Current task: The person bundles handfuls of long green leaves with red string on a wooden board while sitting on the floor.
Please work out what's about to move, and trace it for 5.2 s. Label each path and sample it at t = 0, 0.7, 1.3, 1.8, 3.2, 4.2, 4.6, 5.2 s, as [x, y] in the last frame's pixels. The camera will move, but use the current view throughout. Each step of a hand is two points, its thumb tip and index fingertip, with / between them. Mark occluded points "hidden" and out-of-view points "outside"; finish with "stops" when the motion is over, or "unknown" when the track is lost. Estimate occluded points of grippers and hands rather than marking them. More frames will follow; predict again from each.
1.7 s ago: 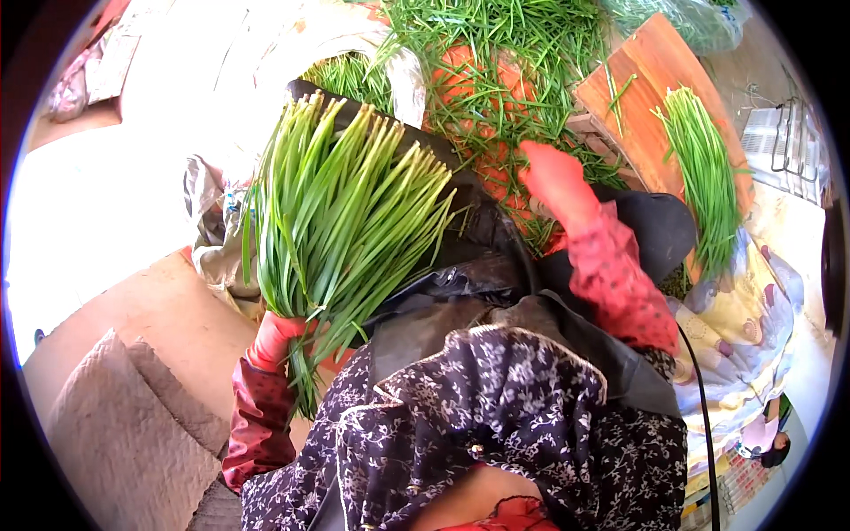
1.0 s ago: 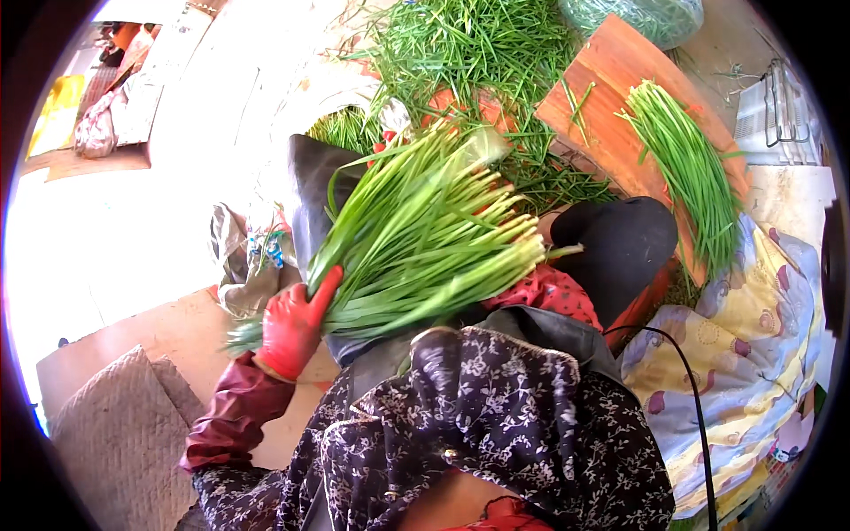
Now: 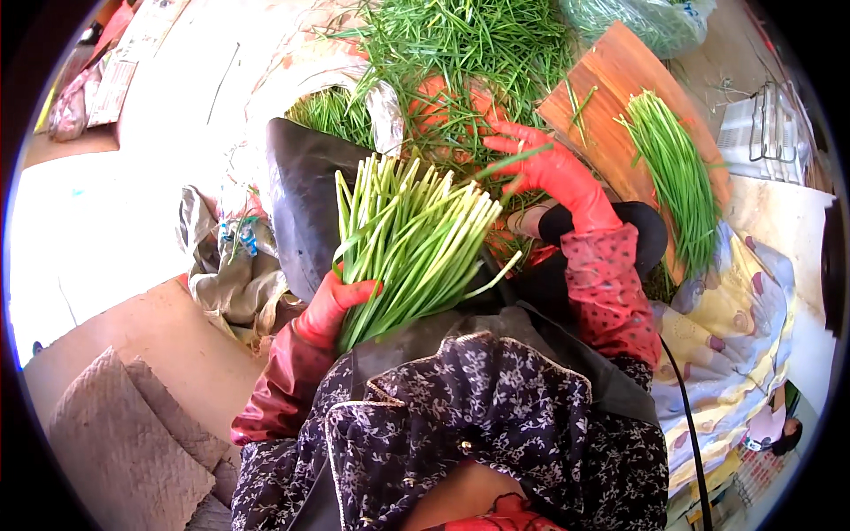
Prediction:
large bunch of long green leaves: [405, 252] [410, 261] [414, 259] [403, 250] [401, 268] [628, 282] [547, 264] [565, 268]
left hand: [380, 286]/[393, 254] [393, 289]/[391, 258] [382, 280]/[391, 253] [373, 266]/[380, 236] [402, 222]/[403, 225] [624, 206]/[696, 168] [531, 204]/[565, 203] [560, 210]/[581, 200]
right hand: [525, 133]/[496, 125] [409, 206]/[424, 182] [425, 164]/[427, 140] [457, 180]/[444, 159] [429, 128]/[429, 123] [529, 92]/[532, 77] [570, 141]/[550, 126] [611, 207]/[582, 202]

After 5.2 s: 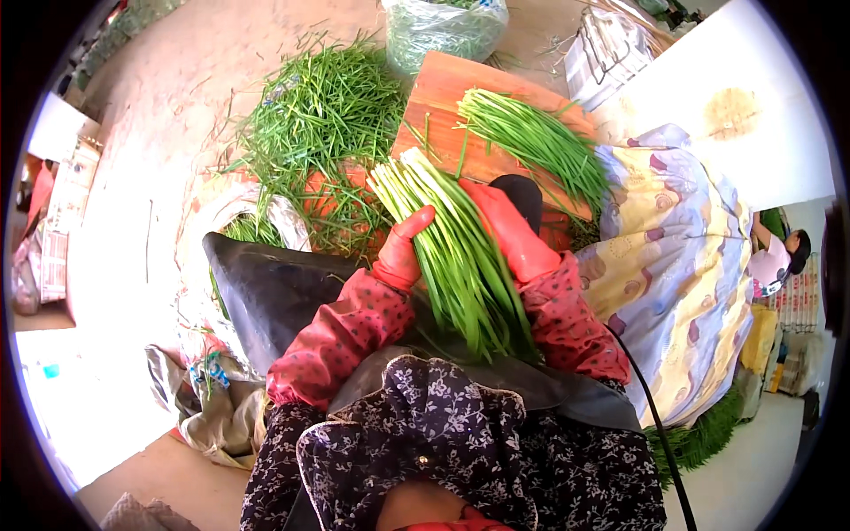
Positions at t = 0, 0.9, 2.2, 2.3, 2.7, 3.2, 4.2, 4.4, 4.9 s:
large bunch of long green leaves: [458, 252] [579, 153] [526, 136] [532, 143] [528, 137] [531, 133] [530, 134] [531, 135] [550, 134]
piece of red string: hidden hidden [515, 89] [515, 89] [515, 89] [498, 163] [495, 149] [494, 150] [503, 140]
left hand: [425, 210]/[445, 197] [596, 161]/[571, 127] [486, 169]/[506, 113] [487, 166]/[506, 113] [485, 142]/[503, 102] [490, 135]/[508, 102] [487, 141]/[504, 103] [487, 137]/[505, 102] [496, 141]/[508, 104]
right hand: [461, 184]/[443, 196] [574, 163]/[581, 132] [538, 141]/[537, 117] [534, 174]/[529, 162] [510, 188]/[518, 184] [505, 145]/[500, 155] [502, 151]/[503, 137] [498, 146]/[500, 136] [512, 112]/[513, 110]

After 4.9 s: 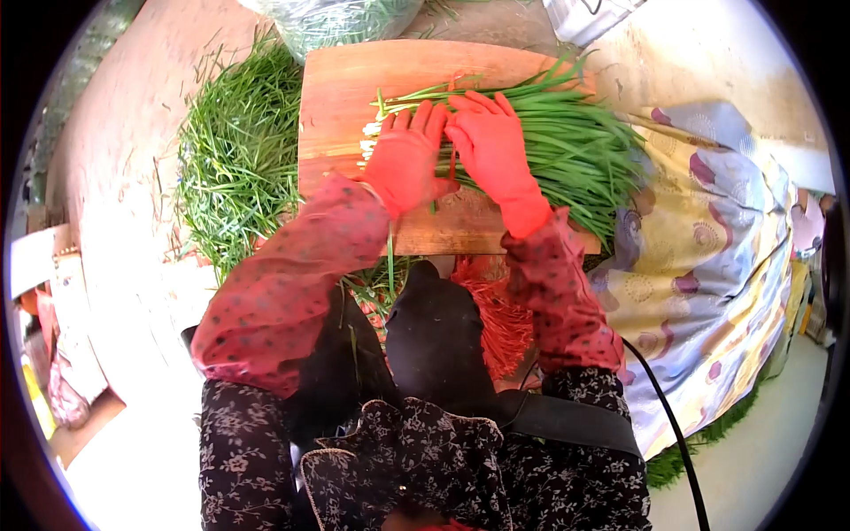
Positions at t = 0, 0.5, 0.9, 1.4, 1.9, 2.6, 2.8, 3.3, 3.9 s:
large bunch of long green leaves: [525, 143] [526, 153] [524, 147] [491, 153] [485, 151] [483, 151] [481, 153] [484, 149] [493, 148]
piece of red string: [453, 162] [445, 179] [443, 178] [458, 161] [471, 164] [470, 162] [470, 162] [465, 158] [459, 160]
left hand: [442, 169]/[445, 106] [442, 74]/[427, 70] [439, 89]/[426, 87] [442, 96]/[430, 98] [453, 96]/[448, 95] [451, 93]/[450, 95] [451, 89]/[451, 93] [438, 43]/[419, 42] [473, 148]/[483, 122]
right hand: [452, 127]/[455, 119] [450, 148]/[453, 140] [449, 149]/[450, 143] [448, 105]/[457, 119] [454, 100]/[466, 114] [452, 100]/[460, 113] [447, 100]/[459, 111] [451, 100]/[455, 102] [479, 224]/[467, 217]

